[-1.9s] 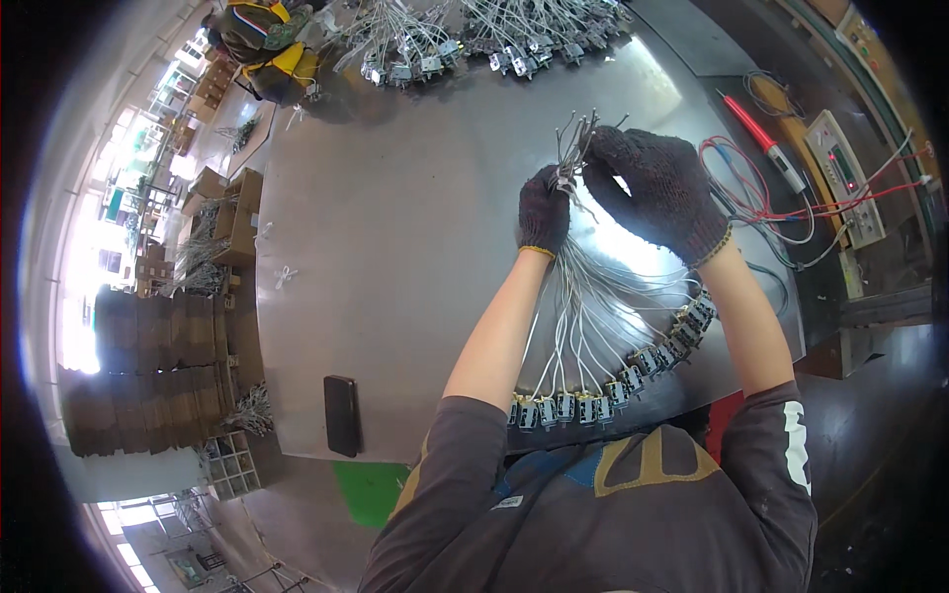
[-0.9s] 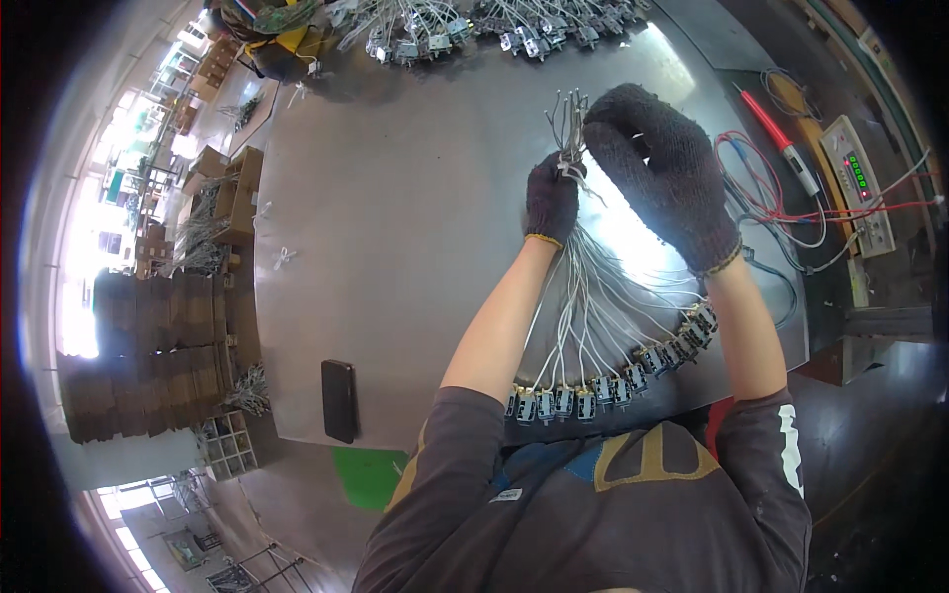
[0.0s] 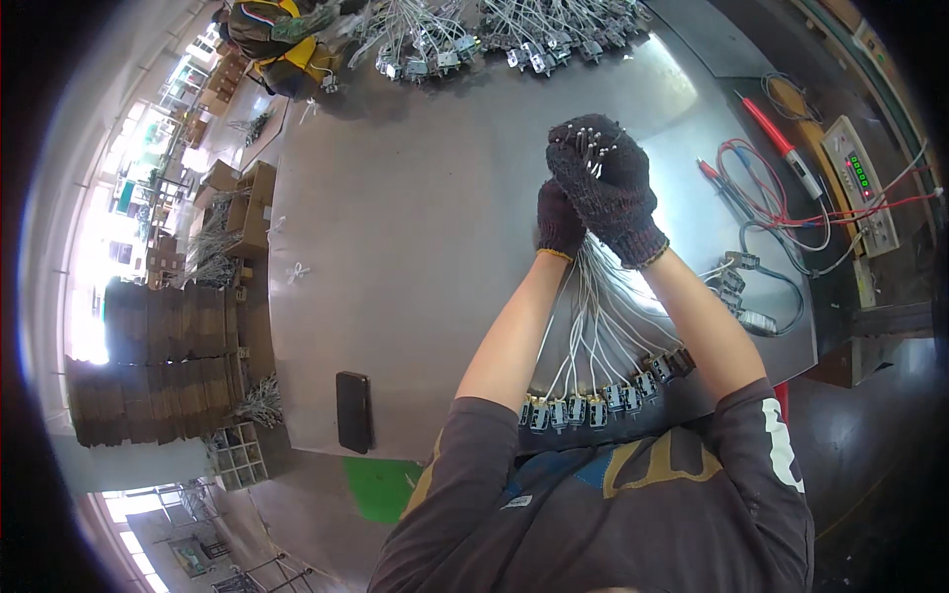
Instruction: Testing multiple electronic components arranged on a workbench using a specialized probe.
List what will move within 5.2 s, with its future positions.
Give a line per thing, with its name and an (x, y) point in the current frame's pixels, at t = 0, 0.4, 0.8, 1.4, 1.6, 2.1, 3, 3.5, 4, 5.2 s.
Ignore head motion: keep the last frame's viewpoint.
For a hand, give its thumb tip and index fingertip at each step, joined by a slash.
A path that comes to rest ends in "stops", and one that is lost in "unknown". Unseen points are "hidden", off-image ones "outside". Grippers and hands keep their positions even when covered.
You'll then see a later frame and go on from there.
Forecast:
black test clip with red tip: (722, 188) (722, 188) (722, 188) (722, 188) (722, 188) (722, 188) (722, 188) (722, 188) (722, 188) (715, 157)
left hand: (588, 181)/(592, 178) (583, 183)/(586, 175) (588, 183)/(594, 177) (579, 191)/(586, 171) (578, 189)/(584, 171) (585, 181)/(590, 178) (584, 184)/(592, 182) (578, 177)/(593, 179) (559, 184)/(558, 175) (566, 192)/(551, 146)
right hand: (550, 153)/(557, 133) (549, 161)/(556, 143) (552, 160)/(556, 141) (587, 146)/(590, 104) (584, 144)/(580, 104) (589, 132)/(593, 93) (530, 140)/(545, 141) (538, 129)/(560, 137) (772, 122)/(766, 105) (698, 154)/(678, 133)

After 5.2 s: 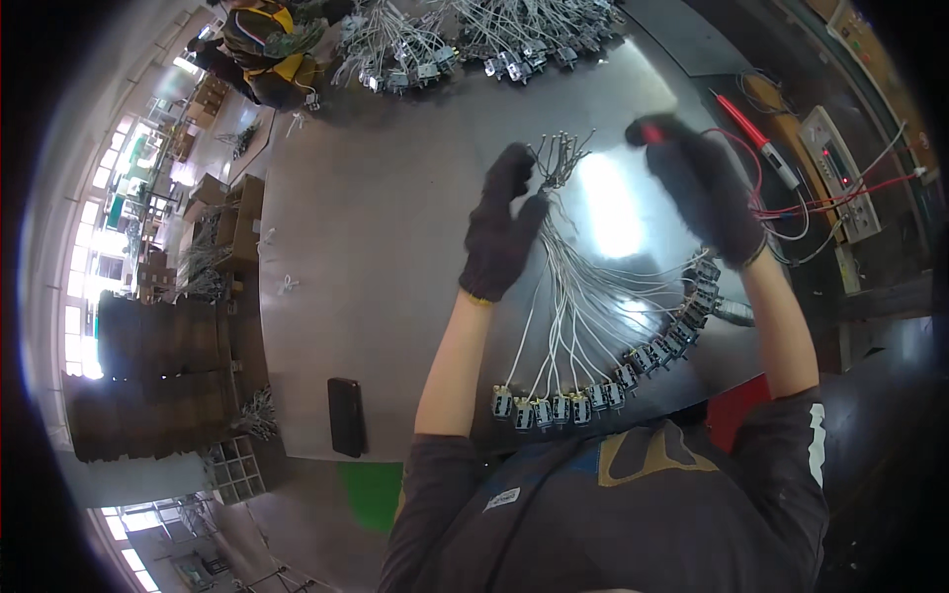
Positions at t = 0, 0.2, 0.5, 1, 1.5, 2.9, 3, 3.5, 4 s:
bundle of wired thermostat components: (578, 304) (574, 305) (574, 305) (574, 299) (549, 287) (546, 296) (542, 296) stops
black test clip with red tip: (667, 151) (582, 210) (533, 179) (526, 168) (594, 180) (579, 191) (576, 201) (569, 198) (566, 193)
left hand: (530, 197)/(514, 155) (568, 182)/(566, 144) (558, 177)/(562, 151) (530, 176)/(533, 151) (550, 160)/(559, 153) (545, 172)/(551, 171) (541, 170)/(547, 167) stops
right hand: (651, 151)/(631, 132) (580, 216)/(565, 184) (529, 185)/(523, 159) (523, 180)/(515, 154) (585, 181)/(589, 168) (571, 192)/(574, 179) (567, 197)/(571, 186) (557, 194)/(568, 188) (557, 190)/(567, 180)

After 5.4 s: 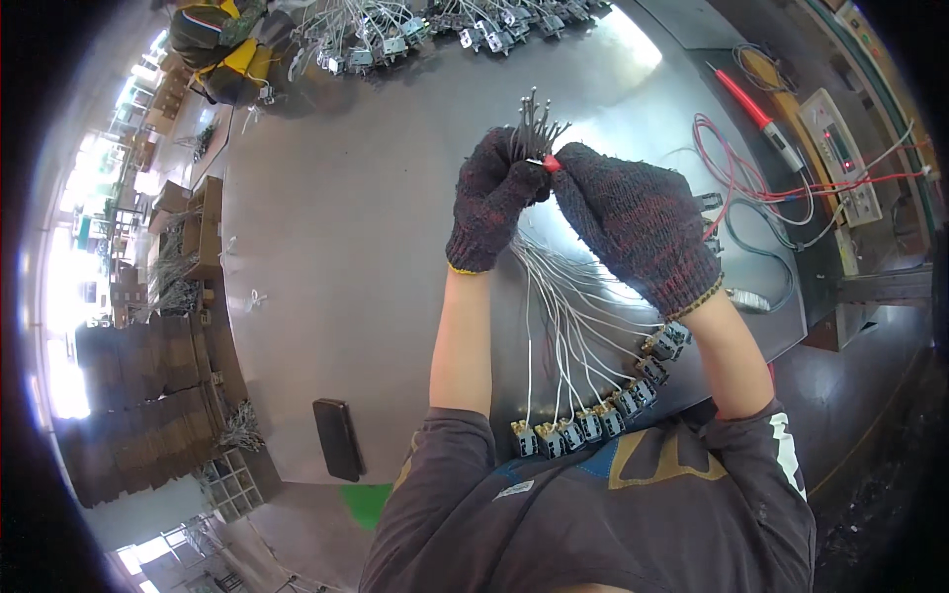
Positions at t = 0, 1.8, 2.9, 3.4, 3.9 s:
bundle of wired thermostat components: (564, 304) (569, 292) (522, 228) stops
black test clip with red tip: (568, 181) (545, 112) stops
large red test probe with gray handle: (762, 119) (762, 119) (751, 110) (872, 102) hidden
left hand: (535, 161)/(538, 152) (517, 189)/(504, 176) (655, 345)/(660, 294) (689, 436)/(693, 403) (604, 454)/(609, 454)
right hand: (563, 181)/(575, 173) (678, 185)/(675, 145) (766, 137)/(775, 124) (848, 134)/(839, 123) unknown

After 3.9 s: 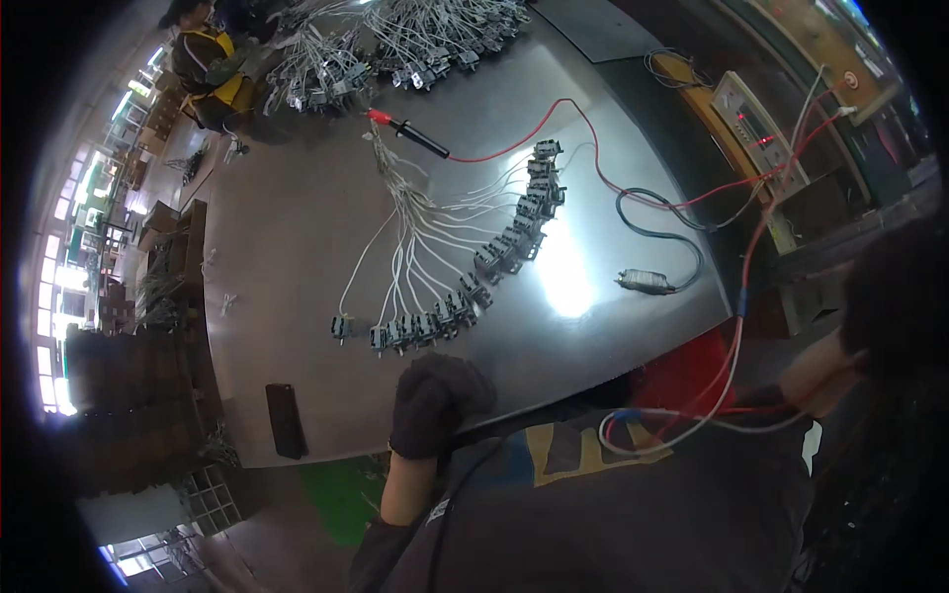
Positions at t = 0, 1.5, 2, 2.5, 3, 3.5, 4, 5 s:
large red test probe with gray handle: hidden (614, 292) (622, 239) (600, 228) (600, 224) (606, 206) (678, 184) (649, 171)
left hand: (442, 386)/(463, 398) (596, 370)/(608, 338) (624, 364)/(635, 343) (638, 345)/(621, 323) (649, 345)/(644, 317) (650, 407)/(673, 383) stops
right hand: (893, 392)/(894, 369) (597, 399)/(598, 328) (608, 345)/(605, 290) (590, 341)/(588, 283) (580, 338)/(594, 274) (617, 306)/(625, 255) (735, 233)/(727, 186) (698, 216)/(691, 169)

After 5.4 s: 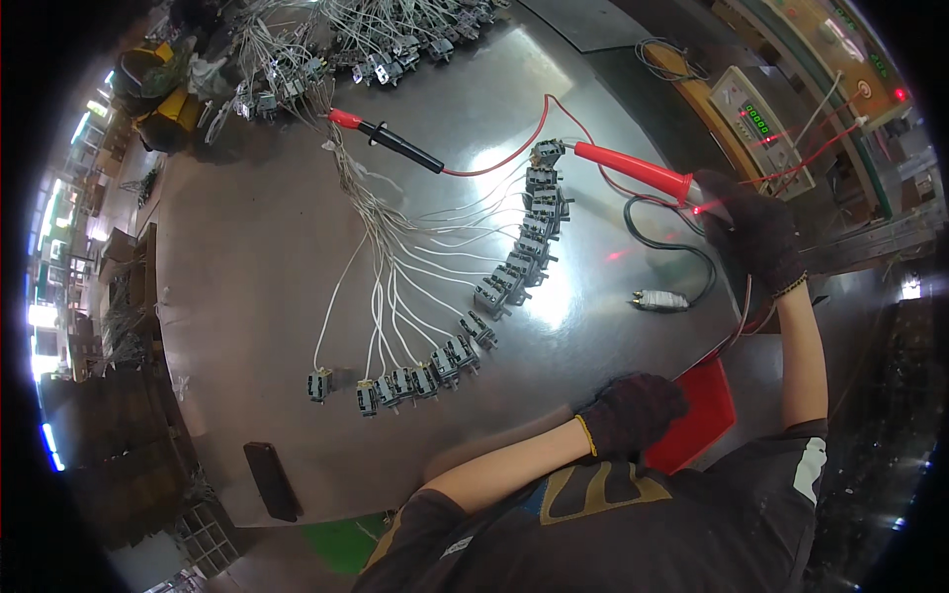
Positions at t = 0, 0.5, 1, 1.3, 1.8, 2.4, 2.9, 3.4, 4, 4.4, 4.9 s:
large red test probe with gray handle: (658, 178) (659, 175) (656, 173) (667, 164) (661, 202) (657, 197) (665, 199) (661, 201) (662, 198) (668, 212) (671, 216)
right hand: (708, 223)/(701, 173) (707, 220)/(701, 170) (704, 219)/(699, 172) (716, 219)/(712, 169) (723, 244)/(710, 196) (714, 239)/(703, 187) (726, 241)/(714, 189) (726, 242)/(708, 191) (733, 230)/(708, 186) (738, 246)/(718, 199) (736, 254)/(718, 203)

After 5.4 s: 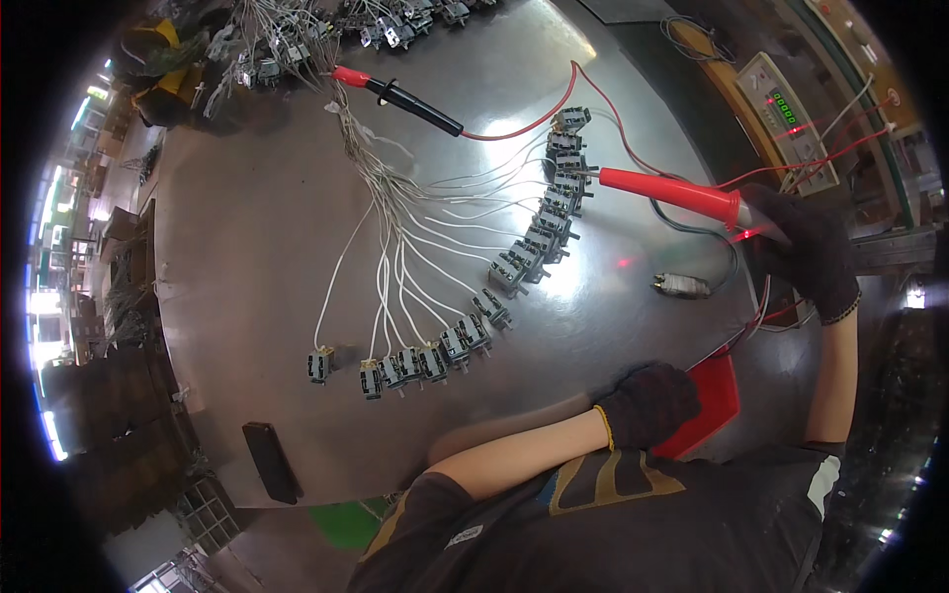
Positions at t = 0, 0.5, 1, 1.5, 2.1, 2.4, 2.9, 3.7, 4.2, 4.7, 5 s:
large red test probe with gray handle: (698, 199) (698, 214) (697, 219) (693, 232) (693, 234) (690, 246) (681, 251) (673, 266) (673, 269) (663, 280) (660, 282)
right hand: (765, 244)/(751, 190) (765, 254)/(751, 201) (763, 256)/(749, 205) (763, 273)/(748, 219) (764, 275)/(748, 222) (766, 285)/(745, 230) (762, 291)/(736, 238) (758, 309)/(734, 251) (758, 309)/(732, 252) (747, 319)/(722, 263) (747, 320)/(720, 263)

